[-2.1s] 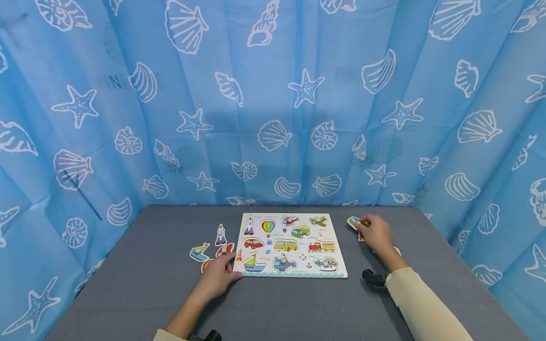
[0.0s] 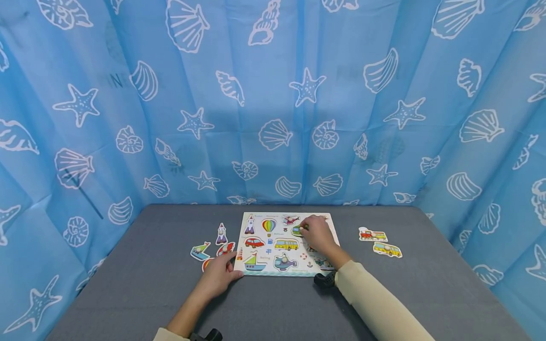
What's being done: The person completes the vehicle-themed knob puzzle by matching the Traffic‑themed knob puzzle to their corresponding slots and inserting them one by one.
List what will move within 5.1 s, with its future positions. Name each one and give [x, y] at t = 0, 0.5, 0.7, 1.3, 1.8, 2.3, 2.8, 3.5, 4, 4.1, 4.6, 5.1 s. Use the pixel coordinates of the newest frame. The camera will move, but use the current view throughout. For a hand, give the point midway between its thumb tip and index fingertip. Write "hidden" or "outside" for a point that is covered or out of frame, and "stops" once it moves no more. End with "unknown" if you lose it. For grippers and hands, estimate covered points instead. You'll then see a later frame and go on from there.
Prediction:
red train puzzle piece: [373, 235] [373, 235] [373, 235] [373, 235] [373, 235] [373, 235] [373, 235] [371, 235] [369, 233] [366, 233] [351, 233] [340, 237]
right hand: [306, 230] [305, 230] [306, 230] [305, 231] [313, 230] [339, 231] [364, 236] [378, 235] [377, 235] [373, 234] [359, 234] [346, 236]

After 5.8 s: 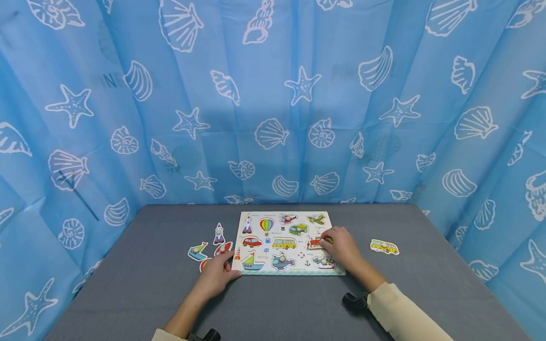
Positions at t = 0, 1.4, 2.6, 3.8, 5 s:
yellow bus puzzle piece: [385, 247] [385, 247] [382, 247] [372, 236] [326, 227]
right hand: [325, 243] [334, 241] [386, 247] [380, 236] [334, 227]

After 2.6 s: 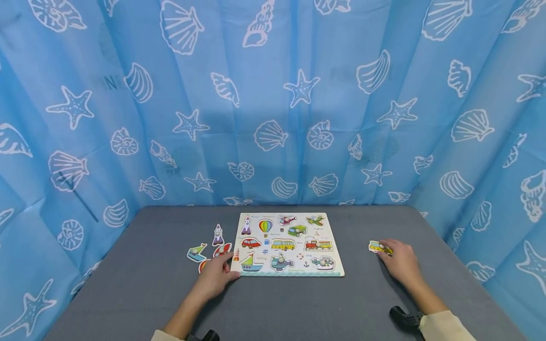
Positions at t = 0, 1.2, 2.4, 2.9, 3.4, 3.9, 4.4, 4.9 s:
yellow bus puzzle piece: [381, 248] [370, 237] [324, 228] [308, 231] [298, 238] [286, 244] [284, 243] [280, 243]
right hand: [385, 248] [378, 237] [332, 228] [316, 231] [305, 237] [295, 242] [291, 241] [286, 243]

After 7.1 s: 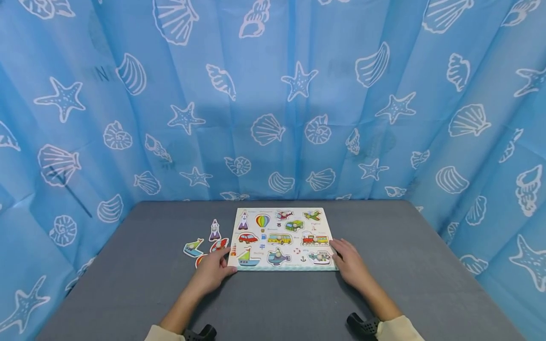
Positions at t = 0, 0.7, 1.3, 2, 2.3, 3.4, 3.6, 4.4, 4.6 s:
red car puzzle piece: [219, 244] [219, 244] [222, 244] [223, 244] [222, 240] [246, 237] stops
left hand: [239, 259] [232, 249] [226, 248] [225, 247] [224, 242] [246, 237] [249, 236] stops

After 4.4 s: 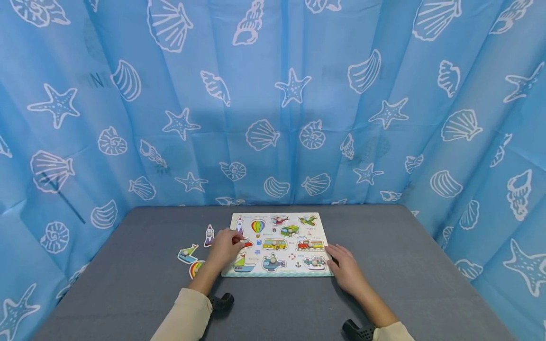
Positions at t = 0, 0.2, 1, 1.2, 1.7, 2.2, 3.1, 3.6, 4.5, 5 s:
white and purple rocket puzzle piece: [210, 236] [210, 236] [210, 236] [210, 236] [210, 236] [210, 236] [217, 222] [228, 220] [236, 222] [237, 225]
left hand: [249, 243] [248, 243] [227, 234] [223, 233] [215, 234] [215, 235] [223, 223] [234, 220] [245, 225] [246, 226]

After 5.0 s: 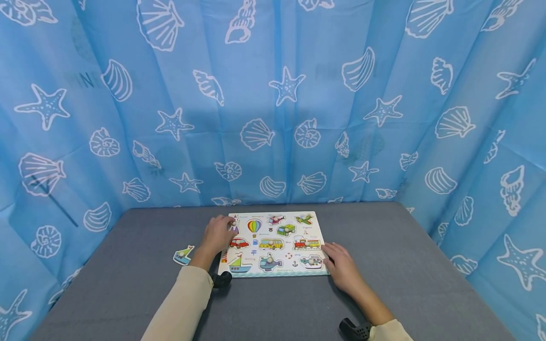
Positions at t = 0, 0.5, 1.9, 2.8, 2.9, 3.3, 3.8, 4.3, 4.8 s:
rainbow hot-air balloon puzzle piece: [197, 272] [197, 272] [197, 272] [196, 273] [196, 273] [203, 262] [212, 255] [211, 254] [215, 243]
left hand: [242, 227] [240, 227] [208, 257] [200, 276] [199, 275] [205, 265] [214, 256] [215, 255] [217, 244]

